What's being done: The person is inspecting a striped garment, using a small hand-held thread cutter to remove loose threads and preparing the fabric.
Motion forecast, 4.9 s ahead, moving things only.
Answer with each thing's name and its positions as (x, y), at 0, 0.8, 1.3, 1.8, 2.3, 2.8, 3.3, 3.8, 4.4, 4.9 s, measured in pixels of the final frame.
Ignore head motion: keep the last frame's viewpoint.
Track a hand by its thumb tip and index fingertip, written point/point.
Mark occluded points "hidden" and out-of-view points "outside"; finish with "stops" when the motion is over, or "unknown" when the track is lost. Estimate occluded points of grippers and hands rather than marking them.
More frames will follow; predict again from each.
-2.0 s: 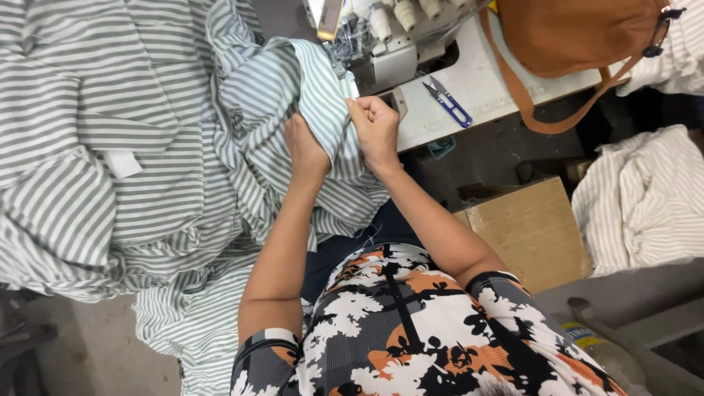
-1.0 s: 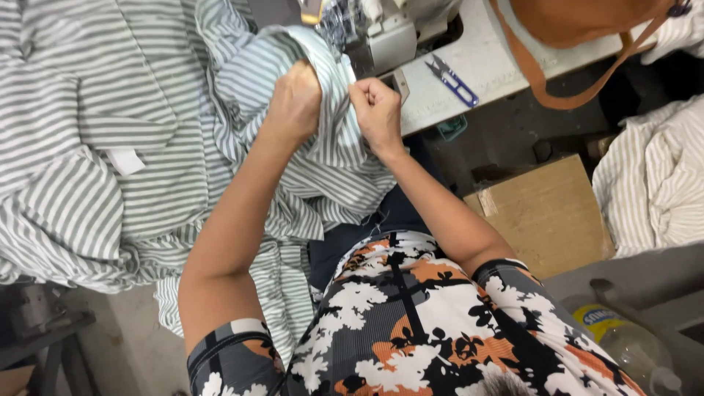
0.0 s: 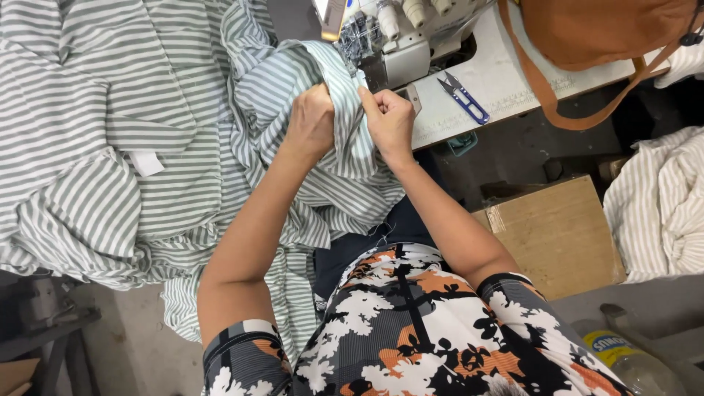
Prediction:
left hand: (349, 98)/(335, 107) (312, 101)/(308, 115) (326, 113)/(315, 123) (306, 98)/(311, 95) (344, 100)/(348, 99) (344, 100)/(357, 94) (343, 99)/(356, 88) (344, 91)/(352, 93) (340, 88)/(352, 84) (336, 90)/(351, 82)
right hand: (363, 87)/(365, 106) (364, 85)/(378, 117) (364, 84)/(376, 116) (363, 84)/(376, 115) (364, 103)/(364, 104) stops

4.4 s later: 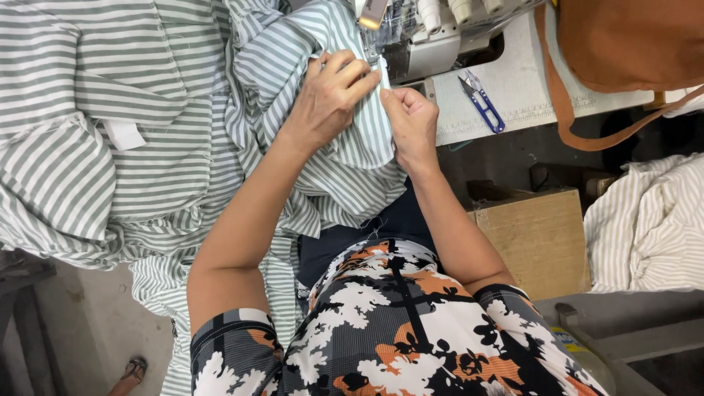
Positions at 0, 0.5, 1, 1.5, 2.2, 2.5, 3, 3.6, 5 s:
left hand: (361, 78)/(375, 75) (354, 78)/(373, 73) (348, 77)/(367, 73) (346, 78)/(371, 72) (341, 76)/(362, 79) (359, 73)/(361, 86) (361, 85)/(378, 65) (314, 72)/(344, 63) (363, 83)/(376, 65)
right hand: (384, 92)/(381, 101) (384, 93)/(381, 102) (383, 93)/(379, 99) (383, 95)/(378, 100) (384, 90)/(382, 100) (387, 88)/(387, 103) (389, 86)/(388, 99) (389, 89)/(393, 105) (379, 89)/(407, 113)

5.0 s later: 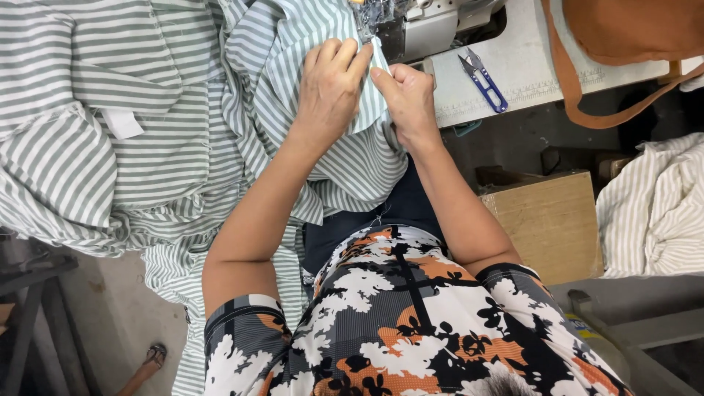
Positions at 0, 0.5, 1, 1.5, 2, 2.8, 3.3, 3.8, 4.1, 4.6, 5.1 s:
blue thread cutter: (483, 81) (483, 81) (483, 81) (483, 81) (483, 81) (483, 81) (483, 81) (483, 81) (483, 81) (490, 81) (388, 42)
left hand: (356, 65)/(368, 45) (354, 66)/(368, 43) (345, 68)/(367, 47) (352, 68)/(365, 64) (362, 89)/(371, 71) (358, 74)/(364, 71) (345, 46)/(353, 42) (320, 57)/(328, 48) (333, 24)/(345, 4) (308, 7)/outside (299, 12)/(273, 27)
right hand: (373, 71)/(402, 95) (376, 71)/(399, 97) (376, 68)/(395, 94) (376, 75)/(380, 91) (377, 91)/(376, 104) (374, 80)/(367, 80) (364, 61)/(374, 78) (353, 74)/(356, 80) (435, 79)/(436, 65) (501, 104)/(494, 90) (402, 52)/(394, 22)

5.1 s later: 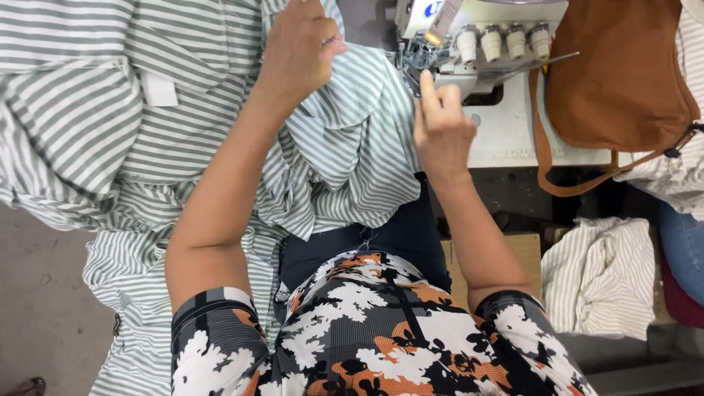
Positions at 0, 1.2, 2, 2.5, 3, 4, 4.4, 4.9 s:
green and white striped garment: (343, 132) (354, 162) (343, 161) (351, 163) (355, 163) (353, 162) (350, 161) (347, 159)
blue thread cutter: (419, 88) (478, 142) stops
left hand: (346, 44)/(322, 50) (382, 110)/(382, 122) (363, 172)/(363, 179) (342, 152)/(347, 157) (328, 140)/(349, 148) (326, 133)/(346, 139) (307, 123)/(316, 131) (278, 102)/(293, 111)
right hand: (427, 99)/(428, 74) (417, 147)/(416, 148) (424, 189)/(415, 192) (434, 189)/(425, 193) (432, 183)/(428, 186) (429, 182)/(428, 185) (431, 186)/(427, 189) (423, 178)/(422, 179)

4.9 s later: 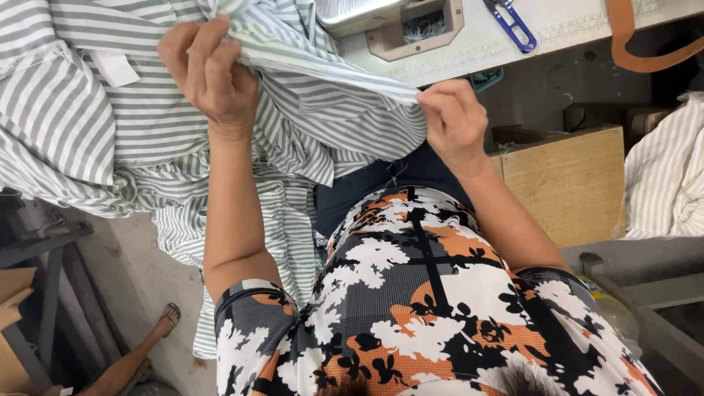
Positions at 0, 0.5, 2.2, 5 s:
green and white striped garment: (319, 93) (330, 73) (409, 26) (298, 143)
left hand: (210, 46)/(236, 50) outside unknown
right hand: (424, 93)/(422, 94) (415, 103)/(418, 109) (425, 65)/(452, 32) (512, 177)/(518, 183)

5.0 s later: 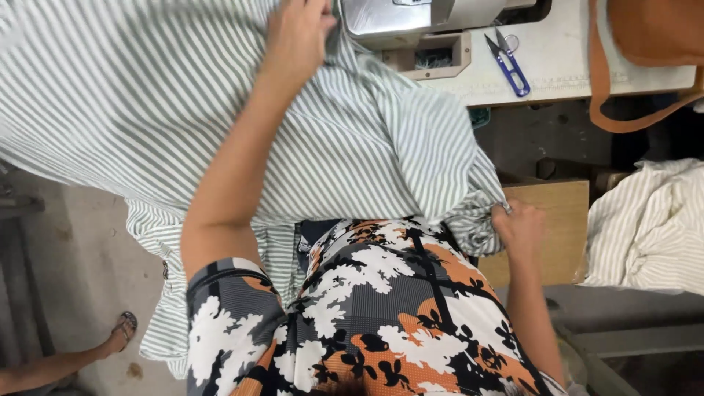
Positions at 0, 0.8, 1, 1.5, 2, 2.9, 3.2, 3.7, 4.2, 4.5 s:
green and white striped garment: (308, 143) (314, 150) (319, 154) (344, 156) (337, 159) (352, 167) (352, 176) (326, 148) (352, 151) (339, 158)
left hand: (334, 39)/(330, 15) (326, 66)/(330, 65) (364, 109)/(362, 109) (358, 78)/(354, 73) (375, 133)/(388, 114) (370, 119)/(370, 117) (363, 128)/(359, 127) (225, 75)/(221, 87) (216, 49)/(215, 60) (183, 52)/(193, 81)
right hand: (500, 209)/(505, 216) (398, 126)/(385, 110) (439, 175)/(431, 167) (398, 125)/(416, 97) (408, 108)/(405, 109) (379, 82)/(384, 68) (371, 95)/(363, 89) (413, 142)/(413, 138) (464, 197)/(460, 196) (427, 129)/(435, 133)

